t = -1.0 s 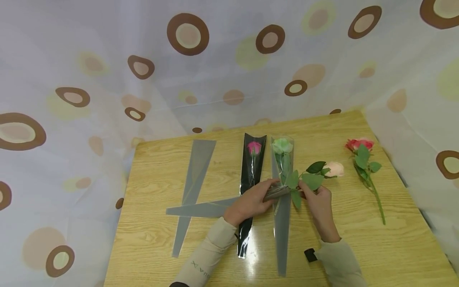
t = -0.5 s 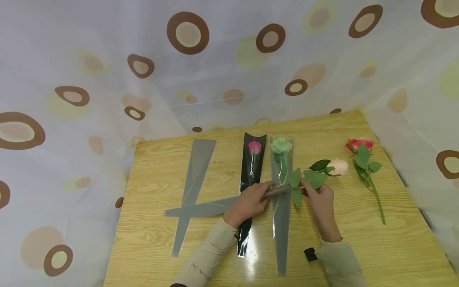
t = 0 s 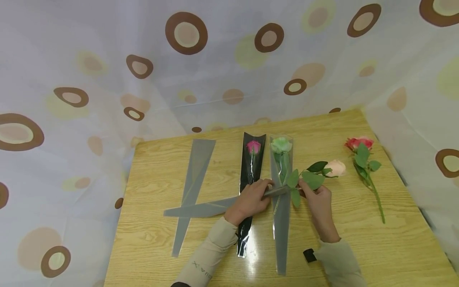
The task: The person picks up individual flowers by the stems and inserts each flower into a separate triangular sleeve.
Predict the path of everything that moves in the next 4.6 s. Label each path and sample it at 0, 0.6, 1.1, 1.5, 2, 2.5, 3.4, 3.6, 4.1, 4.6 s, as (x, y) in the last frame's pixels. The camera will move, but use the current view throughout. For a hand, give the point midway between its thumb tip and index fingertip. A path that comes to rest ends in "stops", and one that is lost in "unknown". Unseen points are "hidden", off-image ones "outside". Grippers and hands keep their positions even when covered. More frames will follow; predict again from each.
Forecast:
gray triangular flower sleeve: (223, 206) (223, 204) (223, 202) (224, 201) (222, 203) (217, 204) (228, 192) (229, 191) (230, 194) (232, 198)
left hand: (275, 188) (276, 191) (280, 189) (283, 187) (277, 186) (276, 183) (282, 184) (282, 186) (284, 187) (286, 187)

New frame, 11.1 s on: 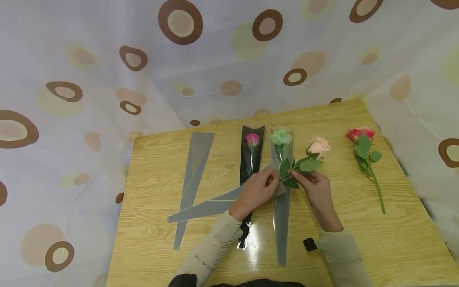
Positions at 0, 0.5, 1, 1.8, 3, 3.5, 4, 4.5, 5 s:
pale peach rose: (302, 165) (300, 166) (298, 169) (296, 170) (297, 172) (298, 173) (297, 174) (292, 176) (291, 177)

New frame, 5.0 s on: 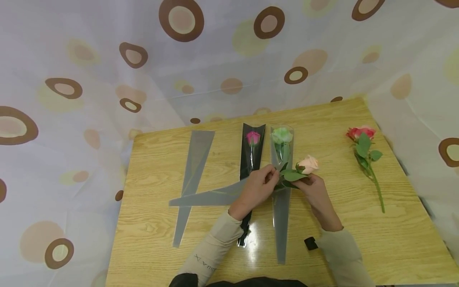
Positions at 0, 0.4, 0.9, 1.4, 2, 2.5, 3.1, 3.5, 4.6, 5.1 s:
gray triangular flower sleeve: (228, 195) (228, 195) (228, 192) (228, 191) (230, 190) (229, 191) (230, 190) (225, 190) (231, 189) (237, 191)
left hand: (282, 176) (280, 175) (281, 177) (281, 178) (282, 176) (281, 177) (282, 175) (267, 168) (277, 186) (288, 166)

